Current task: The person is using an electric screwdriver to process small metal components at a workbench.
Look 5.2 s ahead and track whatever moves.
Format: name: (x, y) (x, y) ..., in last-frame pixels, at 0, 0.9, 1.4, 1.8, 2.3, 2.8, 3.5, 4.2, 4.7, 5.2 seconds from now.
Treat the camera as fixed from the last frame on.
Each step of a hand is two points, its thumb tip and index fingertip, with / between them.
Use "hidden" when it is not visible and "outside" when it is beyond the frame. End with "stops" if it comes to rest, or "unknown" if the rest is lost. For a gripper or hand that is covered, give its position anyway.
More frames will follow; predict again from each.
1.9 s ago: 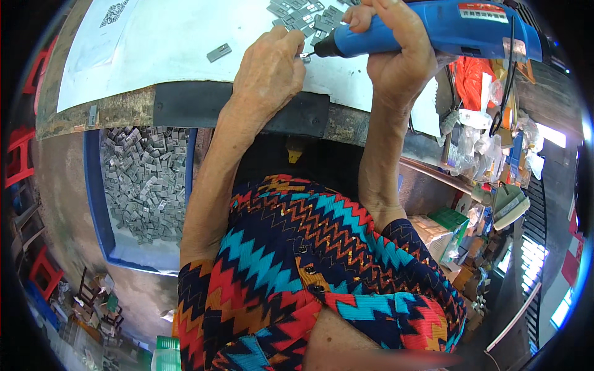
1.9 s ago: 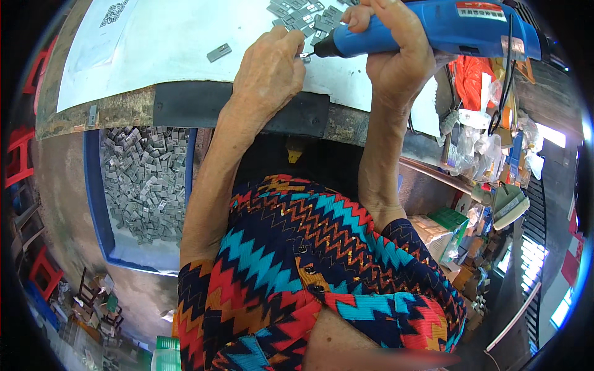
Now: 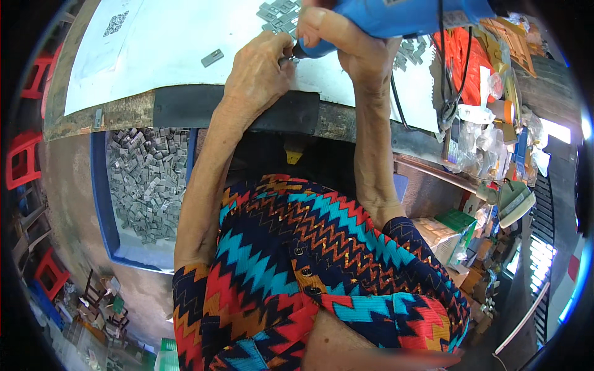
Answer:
blue electric screwdriver: (390, 14) (468, 97) (453, 74) (462, 90) (460, 97) (458, 97) (457, 97) (461, 99) (462, 101) (469, 109)
small gray metal plate: (291, 61) (287, 59) (245, 56) (233, 57) stops
left hand: (288, 63)/(287, 54) (284, 62)/(278, 53) (239, 59)/(236, 51) (303, 63)/(302, 48) (329, 65)/(321, 57) (326, 67)/(322, 60) (328, 71)/(326, 63) (329, 75)/(327, 63) (327, 73)/(326, 65) (329, 76)/(329, 73)
right hand: (301, 15)/outside (453, 70)/(453, 58) (430, 43)/(445, 39) (451, 65)/(460, 51) (453, 78)/(462, 63) (451, 79)/(457, 62) (451, 79)/(455, 62) (453, 78)/(455, 64) (456, 80)/(457, 67) (467, 92)/(470, 79)

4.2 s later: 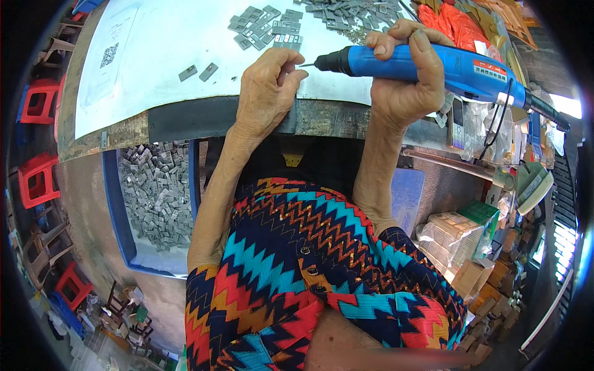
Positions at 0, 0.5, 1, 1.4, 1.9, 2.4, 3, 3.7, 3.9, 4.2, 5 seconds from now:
blue electric screwdriver: (436, 67) (438, 68) (445, 74) (445, 74) (445, 74) (443, 77) (441, 76) (438, 75) (435, 75) (432, 71) outside
small gray metal plate: hidden hidden hidden hidden hidden (244, 42) (244, 42) (253, 56) (258, 62) (265, 65) (269, 67)
left hand: (303, 73)/(300, 62) (301, 71)/(299, 64) (302, 74)/(302, 70) (303, 74)/(302, 71) (305, 78)/(303, 67) (292, 74)/(292, 64) (245, 51)/(235, 35) (249, 61)/(244, 47) (254, 65)/(251, 52) (259, 68)/(259, 60) (264, 66)/(264, 60)
right hand: (422, 45)/(420, 29) (425, 47)/(423, 32) (437, 55)/(437, 40) (434, 52)/(436, 38) (436, 53)/(434, 39) (432, 48)/(438, 40) (431, 53)/(430, 39) (427, 53)/(426, 38) (425, 52)/(424, 38) (419, 48)/(420, 33) outside

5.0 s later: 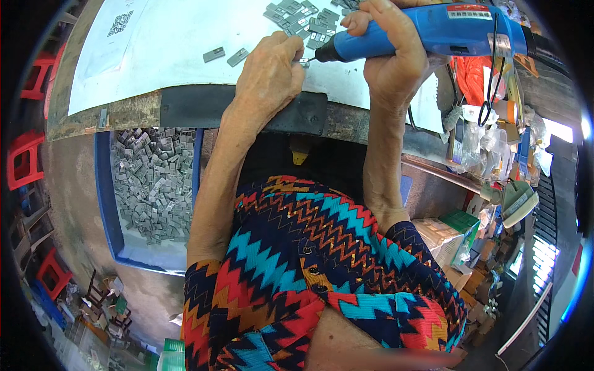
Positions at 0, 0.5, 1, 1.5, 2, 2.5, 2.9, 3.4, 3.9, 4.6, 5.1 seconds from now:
blue electric screwdriver: (427, 31) (412, 24) (409, 22) (404, 24) (386, 17) (407, 39) (443, 58) (457, 100) (465, 107) (461, 92) (469, 108)
small gray metal plate: (303, 64) (303, 63) (303, 63) (303, 61) (300, 64) (299, 64) (299, 63) (294, 60) (236, 45) (226, 45) (226, 45)
right hand: (388, 2)/outside outside outside outside (312, 2)/outside (331, 40)/(367, 10) (388, 32)/(424, 14) (441, 81)/(453, 67) (447, 89)/(457, 77) (441, 68)/(448, 57) (466, 89)/(472, 75)

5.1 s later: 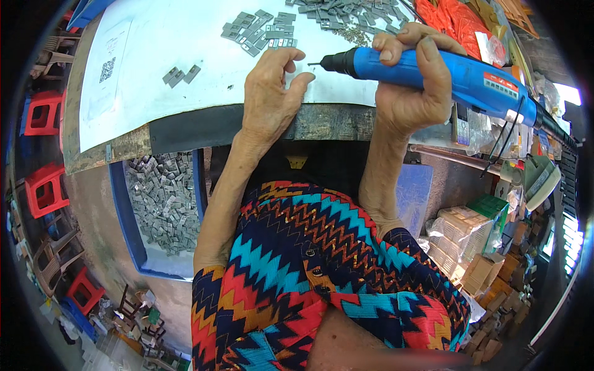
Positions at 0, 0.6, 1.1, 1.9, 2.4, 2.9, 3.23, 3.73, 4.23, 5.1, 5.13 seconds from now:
blue electric screwdriver: (442, 74) (441, 75) (440, 76) (437, 73) (435, 73) (445, 79) (447, 83) (447, 84) (440, 76) (354, 9) (351, 8)
small gray metal plate: (291, 51) (291, 51) (291, 51) (291, 51) (291, 51) (291, 51) (289, 49) (289, 53) (273, 70) stops
right hand: (432, 53)/(434, 34) (431, 56)/(430, 38) (429, 56)/(430, 37) (421, 50)/(430, 33) (418, 49)/(414, 30) (430, 55)/(435, 38) (434, 59)/(436, 45) (430, 59)/(440, 47) (423, 51)/(427, 35) outside outside

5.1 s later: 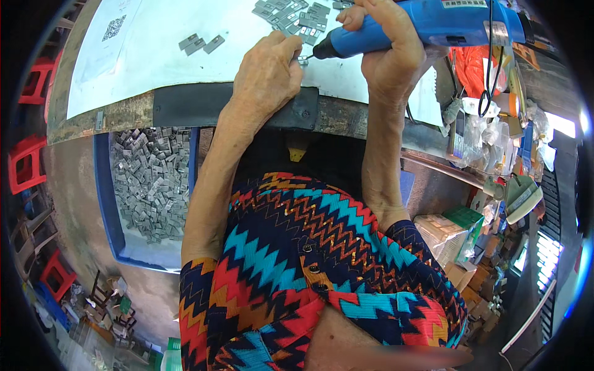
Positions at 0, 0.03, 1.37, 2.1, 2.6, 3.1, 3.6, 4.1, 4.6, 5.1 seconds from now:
blue electric screwdriver: (420, 25) (418, 24) (388, 10) (406, 30) (475, 102) (483, 111) (477, 103) (476, 101) (474, 100) (468, 95)
small gray metal plate: (302, 61) (301, 61) (302, 60) (301, 62) (295, 61) (247, 54) (222, 51) (221, 53) stops
left hand: (291, 59)/(294, 52) (291, 59)/(293, 52) (293, 63)/(293, 51) (300, 63)/(295, 55) (293, 61)/(283, 54) (246, 54)/(242, 47) (219, 57)/(220, 45) (218, 56)/(219, 45) (330, 70)/(336, 55) (333, 66)/(331, 58)
right hand: outside outside outside (333, 17)/outside (458, 73)/(472, 60) (475, 84)/(481, 78) (466, 73)/(473, 74) (465, 72)/(473, 72) (471, 79)/(478, 68) (463, 75)/(464, 59)

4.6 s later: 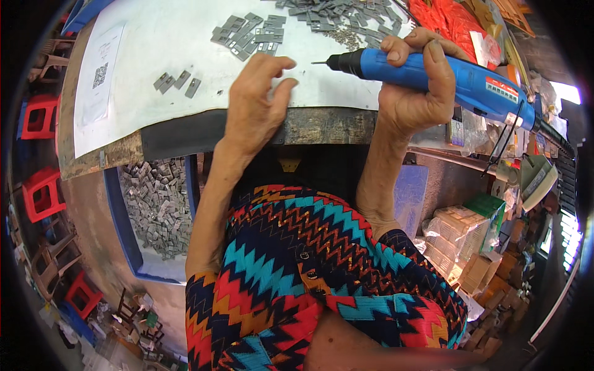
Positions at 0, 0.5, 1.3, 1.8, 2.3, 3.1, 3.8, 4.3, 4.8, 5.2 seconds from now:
blue electric screwdriver: (445, 78) (432, 73) (431, 76) (426, 75) (426, 74) (434, 78) (435, 80) (421, 59) (363, 17) (360, 16)
small gray metal plate: (271, 49) (271, 49) (271, 49) (271, 49) (271, 49) (271, 51) (268, 71) (264, 73) stops
left hand: (291, 81)/(292, 64) (295, 75)/(291, 68) (294, 79)/(293, 74) (294, 80)/(293, 77) (296, 83)/(294, 79) (275, 64)/(275, 45) (268, 78)/(261, 64) (258, 77)/(253, 69) (258, 80)/(256, 70) (268, 80)/(262, 69)
right hand: (436, 53)/(443, 39) (419, 51)/(416, 32) (413, 52)/(413, 33) (402, 60)/(399, 33) (403, 54)/(394, 30) (414, 57)/(416, 37) (419, 59)/(420, 39) (393, 40)/(390, 19) outside outside

